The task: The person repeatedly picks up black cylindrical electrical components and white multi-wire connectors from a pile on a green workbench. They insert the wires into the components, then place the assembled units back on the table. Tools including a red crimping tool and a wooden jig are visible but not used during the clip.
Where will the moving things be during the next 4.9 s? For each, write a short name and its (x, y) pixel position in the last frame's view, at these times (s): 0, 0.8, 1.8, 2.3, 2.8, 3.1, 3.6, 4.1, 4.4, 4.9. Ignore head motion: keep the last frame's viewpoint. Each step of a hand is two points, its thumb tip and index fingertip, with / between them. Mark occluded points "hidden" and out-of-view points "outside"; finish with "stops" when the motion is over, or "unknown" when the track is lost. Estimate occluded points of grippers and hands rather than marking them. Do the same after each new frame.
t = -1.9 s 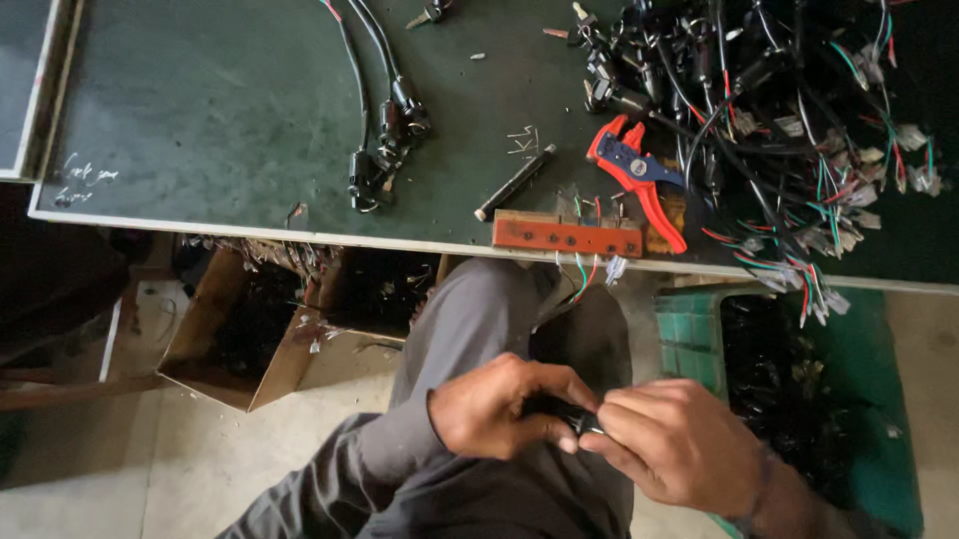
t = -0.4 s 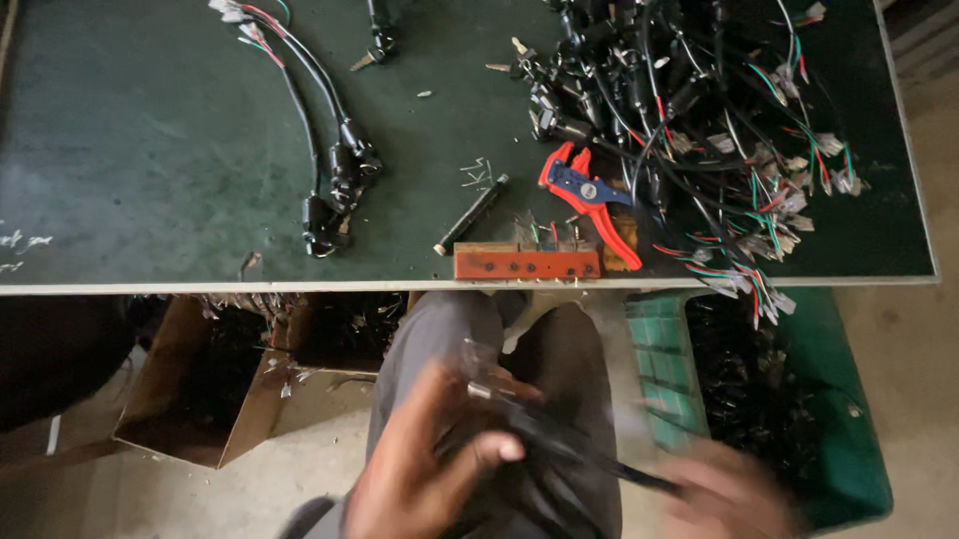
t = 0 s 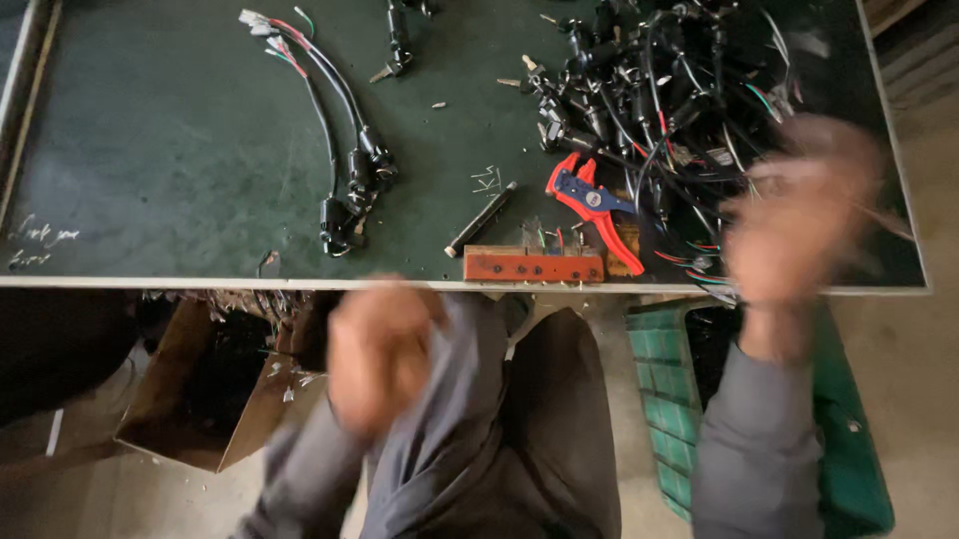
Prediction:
black ignition switch with cable: (802, 177) (733, 60) stops
black ignition switch with cable: (331, 207) (417, 354) (494, 398) (502, 405) (513, 386) (510, 372) (506, 322) (508, 311) (525, 308) (535, 318)
left hand: (407, 320)/(420, 319) (427, 350)/(439, 323) (532, 371)/(534, 360) (534, 377)/(531, 372) (545, 364)/(547, 367) (531, 335)/(535, 338) (528, 307)/(531, 310) (528, 291)/(523, 291) (552, 288)/(540, 277) (548, 293)/(541, 288)
right hand: (734, 199)/(717, 197) (583, 391)/(571, 365) (557, 395)/(555, 365) (556, 392)/(551, 388) (550, 375)/(541, 374) (561, 333)/(560, 334) (547, 305)/(555, 309) (563, 303)/(571, 291) (561, 307)/(564, 292) (569, 301)/(574, 292)

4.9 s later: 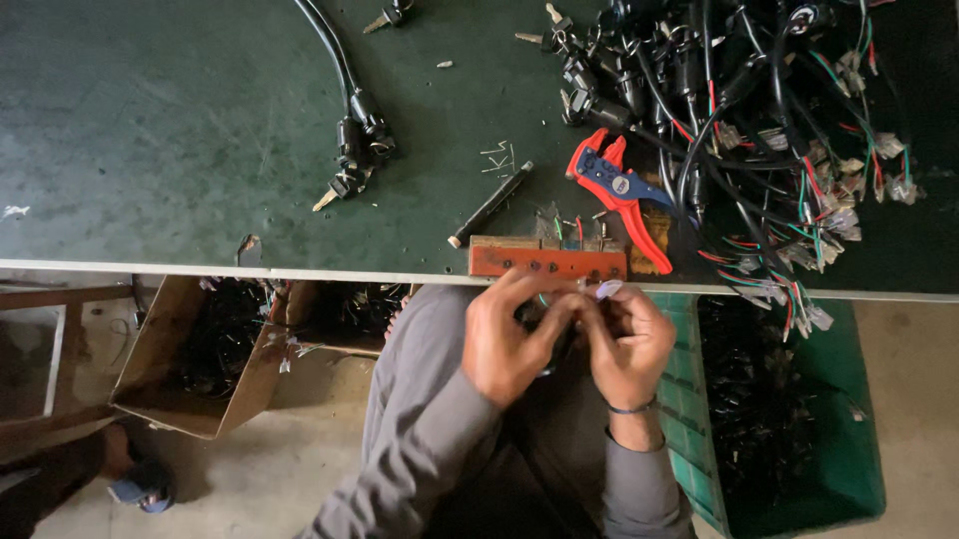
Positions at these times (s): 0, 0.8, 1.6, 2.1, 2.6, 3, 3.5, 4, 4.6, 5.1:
black ignition switch with cable: (548, 329) (546, 341) (531, 334) (542, 395) (553, 395) (536, 405) (538, 413) (547, 415) (556, 425) (552, 417)
keys with black heads: hidden hidden hidden (591, 390) (591, 389) (594, 410) (587, 432) stops
left hand: (566, 301)/(557, 293) (562, 308)/(556, 334) (546, 321)/(533, 306) (575, 437)/(561, 377) (578, 430)/(579, 377) (559, 437)/(567, 377) (550, 449)/(563, 420) (555, 451)/(566, 413) (556, 465)/(570, 430) (547, 402)/(550, 376)
right hand: (585, 300)/(591, 292) (600, 299)/(601, 298) (558, 324)/(551, 325) (593, 393)/(589, 375) (600, 405)/(604, 370) (587, 424)/(598, 405) (583, 449)/(591, 431) (583, 431)/(597, 424) (584, 440)/(597, 431) (593, 441)/(604, 425)

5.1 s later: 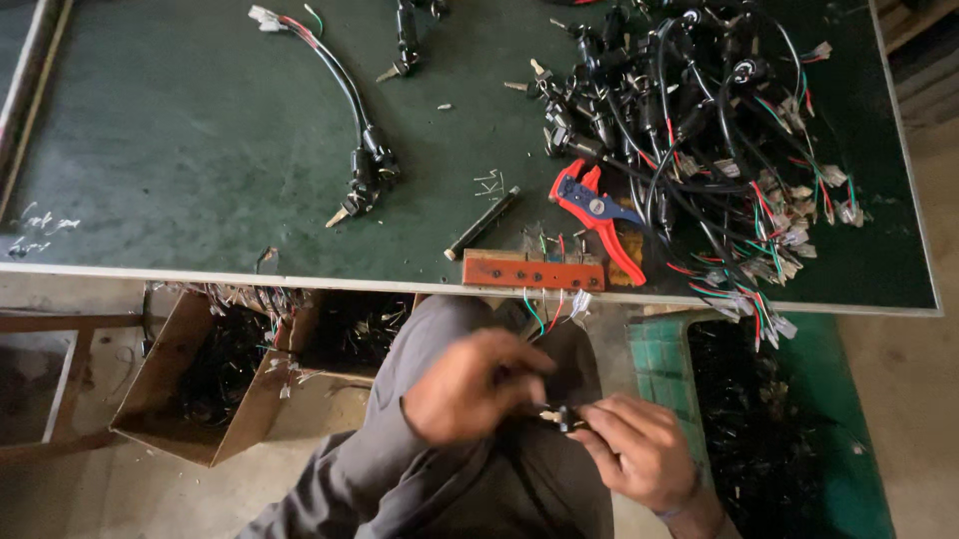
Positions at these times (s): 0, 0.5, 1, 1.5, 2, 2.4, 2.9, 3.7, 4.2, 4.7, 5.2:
black ignition switch with cable: (539, 407) (542, 411) (552, 403) (556, 409) (537, 393) (536, 413) (544, 429) (744, 128) hidden hidden hidden
black ignition switch with cable: (361, 163) (361, 163) (361, 163) (361, 163) (361, 163) (361, 163) (361, 163) (356, 169) (520, 417) (529, 430) (514, 440)
keys with black heads: (572, 421) (585, 426) (594, 419) (596, 424) (713, 403) (596, 432) (577, 454) hidden hidden hidden hidden
left hand: (534, 390)/(537, 369) (528, 304)/(534, 320) (541, 307)/(541, 325) (542, 387)/(541, 352) (541, 421)/(548, 386) (536, 432)/(556, 397) (543, 456)/(562, 411) (385, 199)/(356, 162) (490, 437)/(502, 403) (557, 426)/(552, 397) (556, 437)/(558, 415)
right hand: (577, 432)/(586, 414) (586, 436)/(592, 429) (601, 428)/(605, 426) (598, 429)/(601, 425) (679, 413)/(668, 411) (607, 445)/(616, 435) (588, 455)/(596, 447) (757, 188)/(757, 155) (701, 371)/(658, 332) (571, 434)/(551, 427) (579, 445)/(577, 434)

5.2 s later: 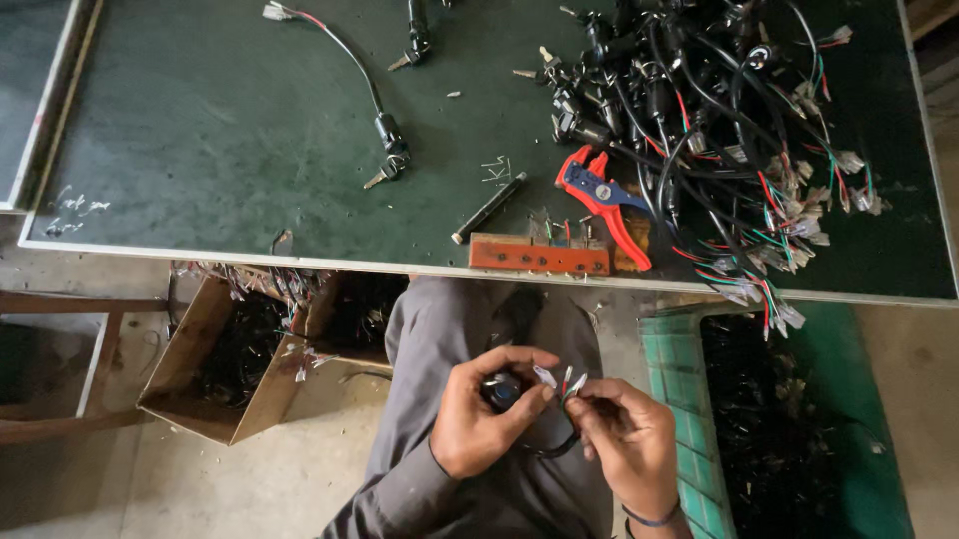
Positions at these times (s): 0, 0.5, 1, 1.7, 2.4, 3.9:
black ignition switch with cable: (506, 395) (506, 385) (502, 378) (500, 326) (494, 291) (491, 279)
left hand: (550, 394)/(552, 373) (550, 386)/(559, 376) (554, 384)/(551, 375) (550, 335)/(547, 330) (533, 292)/(535, 287) (528, 277)/(525, 276)
right hand: (575, 405)/(574, 395) (572, 415)/(574, 386) (569, 412)/(573, 396) (566, 350)/(565, 340) (553, 295)/(558, 296) (550, 287)/(556, 279)

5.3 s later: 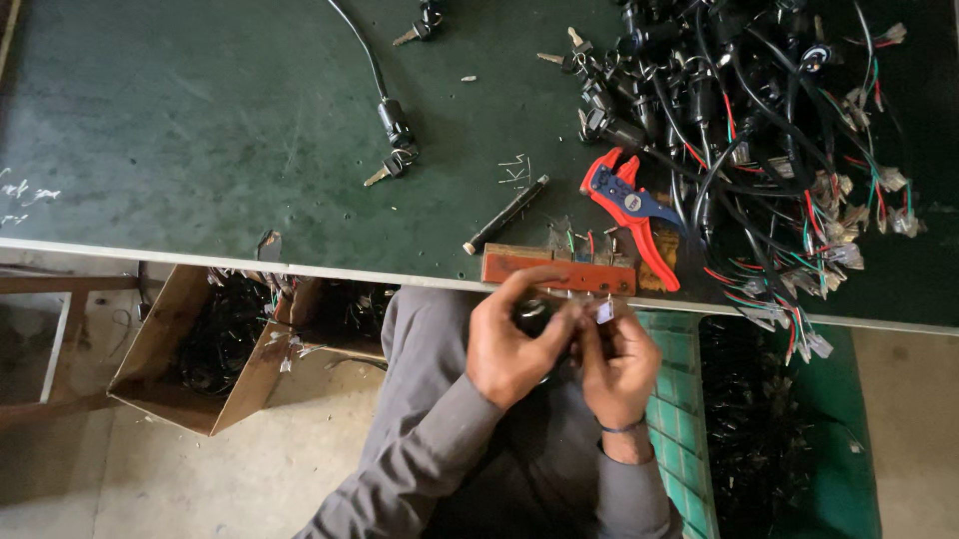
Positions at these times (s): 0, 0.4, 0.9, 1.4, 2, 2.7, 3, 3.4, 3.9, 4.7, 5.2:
left hand: (566, 310)/(556, 276) (563, 312)/(562, 318) (564, 315)/(567, 326) (567, 312)/(568, 329) (561, 307)/(562, 317) (561, 306)/(560, 318) (560, 305)/(560, 317) (561, 306)/(560, 316) (560, 306)/(555, 307) (558, 304)/(550, 305) (560, 317)/(544, 305)
right hand: (585, 317)/(584, 310) (593, 309)/(598, 317) (598, 311)/(600, 313) (602, 308)/(603, 310) (596, 316)/(601, 321) (608, 317)/(598, 322) (597, 308)/(593, 326) (597, 312)/(591, 325) (587, 316)/(582, 310) (574, 315)/(571, 311) (572, 313)/(567, 309)

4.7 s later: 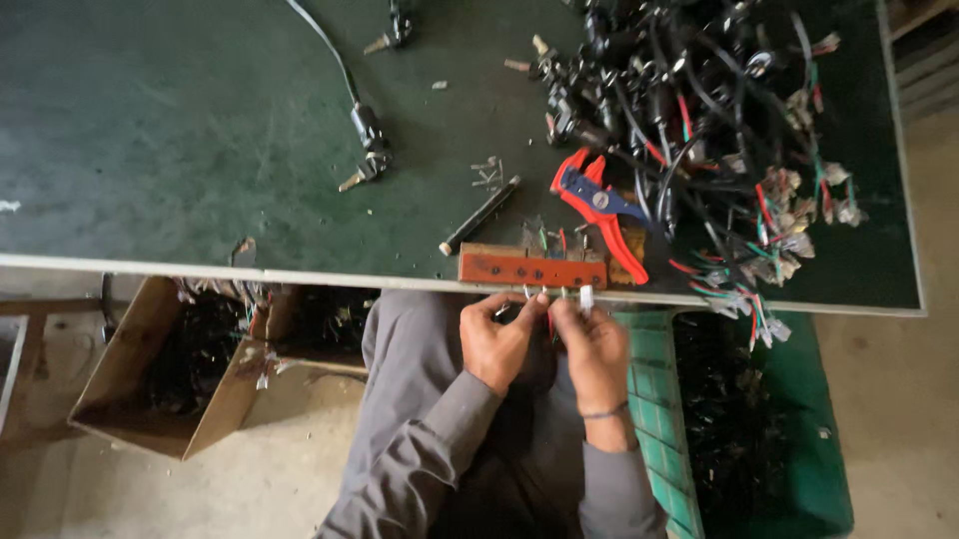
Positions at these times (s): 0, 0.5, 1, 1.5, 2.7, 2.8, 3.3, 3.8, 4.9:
black ignition switch with cable: (509, 314) (507, 320) (567, 428) (572, 419) (579, 486) (583, 490) (510, 409) (544, 410) (548, 449)
keys with black heads: hidden hidden hidden (600, 427) (621, 504) (625, 506) (687, 505) (627, 432) (593, 447)
left hand: (539, 298)/(532, 300) (541, 309)/(526, 299) (556, 452)/(584, 412) (549, 444)/(573, 412) (568, 503)/(585, 474) (572, 507)/(593, 477) (510, 428)/(534, 397) (543, 434)/(567, 391) (560, 481)/(575, 435)
right hand: (555, 309)/(553, 305) (554, 307)/(549, 304) (591, 355)/(568, 366) (584, 441)/(592, 409) (628, 530)/(624, 500) (622, 530)/(623, 498) (672, 500)/(665, 476) (604, 420)/(613, 404) (571, 307)/(570, 310)

